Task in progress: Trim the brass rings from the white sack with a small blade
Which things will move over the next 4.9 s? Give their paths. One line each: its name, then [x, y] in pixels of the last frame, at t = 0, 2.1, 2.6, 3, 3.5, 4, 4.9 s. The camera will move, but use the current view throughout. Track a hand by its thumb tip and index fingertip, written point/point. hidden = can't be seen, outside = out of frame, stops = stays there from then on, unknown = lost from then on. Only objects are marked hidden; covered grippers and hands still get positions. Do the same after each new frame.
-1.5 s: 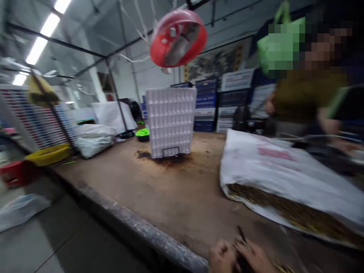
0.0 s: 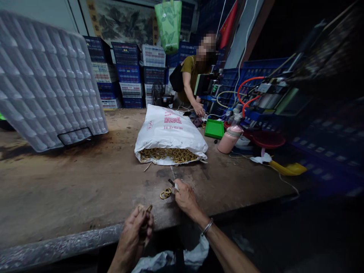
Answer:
small blade with white-wrapped handle: [174, 185] hidden hidden [159, 195] [156, 195] [150, 205] [176, 183]
handful of brass rings: [146, 212] hidden hidden hidden [145, 206] [142, 208] [139, 220]

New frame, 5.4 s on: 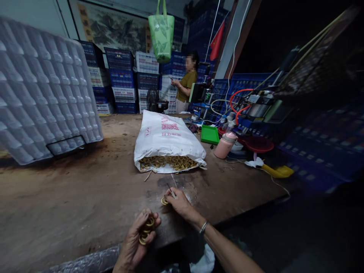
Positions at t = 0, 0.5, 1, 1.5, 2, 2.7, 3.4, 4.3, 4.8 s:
small blade with white-wrapped handle: [171, 192] [165, 192] [169, 192] [161, 197] [162, 199] [152, 211] [155, 202] stops
handful of brass rings: [146, 229] [147, 218] [150, 212] [152, 210] [151, 211] [148, 217] [139, 229] [138, 224] [146, 220]
pair of brass rings: [165, 200] [158, 209] hidden hidden hidden hidden hidden hidden hidden
left hand: [150, 215]/[149, 213] [155, 214]/[157, 207] [152, 208]/[152, 213] [153, 209]/[153, 217] [151, 210]/[150, 216] [149, 213]/[149, 218] [142, 214]/[144, 217] [148, 214]/[148, 216] [148, 213]/[149, 219]
right hand: [168, 198]/[167, 198] [158, 205]/[159, 204] [161, 196]/[160, 200] [155, 202]/[156, 208] [159, 202]/[158, 207] [160, 214]/[154, 210] [146, 209]/[145, 216] [148, 207]/[151, 217] [150, 206]/[150, 214]

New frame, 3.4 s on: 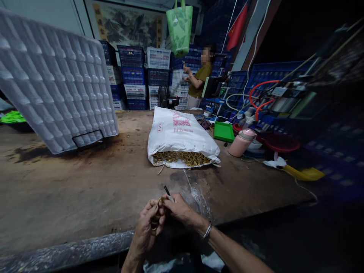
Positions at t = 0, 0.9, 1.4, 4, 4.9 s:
small blade with white-wrapped handle: [169, 194] [168, 195] [169, 194] [203, 187] hidden
handful of brass rings: [156, 217] [154, 212] [162, 210] hidden hidden
right hand: [161, 200]/[160, 206] [163, 198]/[166, 207] [164, 198]/[165, 205] [213, 194]/[204, 183] unknown

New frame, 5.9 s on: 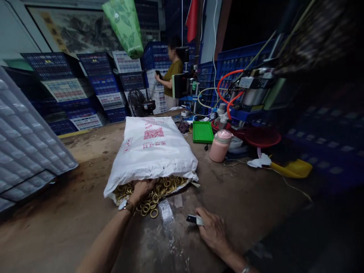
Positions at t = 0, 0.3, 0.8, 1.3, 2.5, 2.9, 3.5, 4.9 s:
small blade with white-wrapped handle: [195, 220] [194, 218] [188, 210] [171, 209] [171, 250] [165, 262] hidden [152, 270]
heap of brass rings: [150, 196] [153, 202] [147, 216] [148, 233] [138, 236] stops
left hand: [156, 179]/[152, 177] [159, 189]/[156, 188] [158, 213]/[159, 207] [138, 221]/[142, 215] outside/[149, 268] outside outside outside
right hand: [203, 220]/[196, 218] [203, 219]/[197, 217] [195, 215]/[187, 210] [171, 213]/[168, 212] [165, 252]/[167, 258] outside unknown

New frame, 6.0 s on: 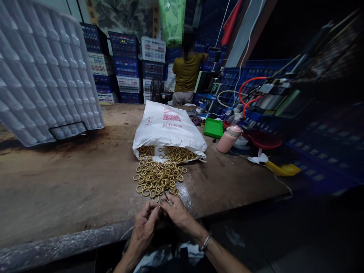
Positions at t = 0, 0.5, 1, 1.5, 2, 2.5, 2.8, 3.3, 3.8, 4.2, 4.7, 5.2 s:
small blade with white-wrapped handle: [168, 199] [169, 197] [163, 208] [162, 208] [151, 201] [156, 192] [166, 188] [158, 197] [159, 195] [158, 197] [155, 206] [161, 196]
brass ring: [158, 205] [158, 206] [156, 206] [156, 207] [143, 213] [138, 218] hidden hidden hidden hidden hidden hidden
brass ring: hidden hidden hidden hidden hidden [155, 197] [153, 198] [150, 200] [149, 203] [149, 204] [145, 205] [150, 211]
left hand: [162, 207]/[162, 210] [158, 208]/[160, 217] [157, 207]/[156, 212] [156, 211]/[156, 217] [144, 211]/[148, 215] [140, 203]/[142, 207] [148, 200]/[148, 197] [152, 203]/[151, 207] [149, 203]/[150, 212] [149, 204]/[150, 214] [149, 205]/[149, 211] [149, 209]/[150, 217]
right hand: [160, 199]/[163, 209] [161, 198]/[161, 207] [169, 216]/[159, 210] [169, 215]/[160, 210] [161, 205]/[154, 197] [158, 195]/[154, 194] [156, 191]/[159, 197] [151, 196]/[153, 202] [151, 195]/[152, 203] [150, 197]/[152, 206] [160, 211]/[154, 210] [169, 204]/[162, 200]

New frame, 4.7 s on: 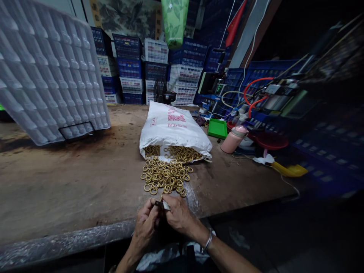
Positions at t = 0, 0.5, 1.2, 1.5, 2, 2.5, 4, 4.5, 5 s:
small blade with white-wrapped handle: [163, 205] [168, 195] [162, 201] [174, 185] [168, 192] [172, 187] hidden hidden [200, 192]
brass ring: [155, 202] [159, 209] [144, 212] hidden hidden hidden hidden hidden hidden
left hand: [159, 202]/[159, 209] [159, 207]/[159, 215] [145, 202]/[148, 202] [153, 197]/[153, 195] [158, 194]/[157, 200] [158, 195]/[158, 194] unknown
right hand: [169, 209]/[163, 209] [177, 203]/[170, 199] [172, 205]/[165, 199] [165, 189]/[168, 195] [161, 193]/[160, 192] [162, 187]/[165, 194] unknown

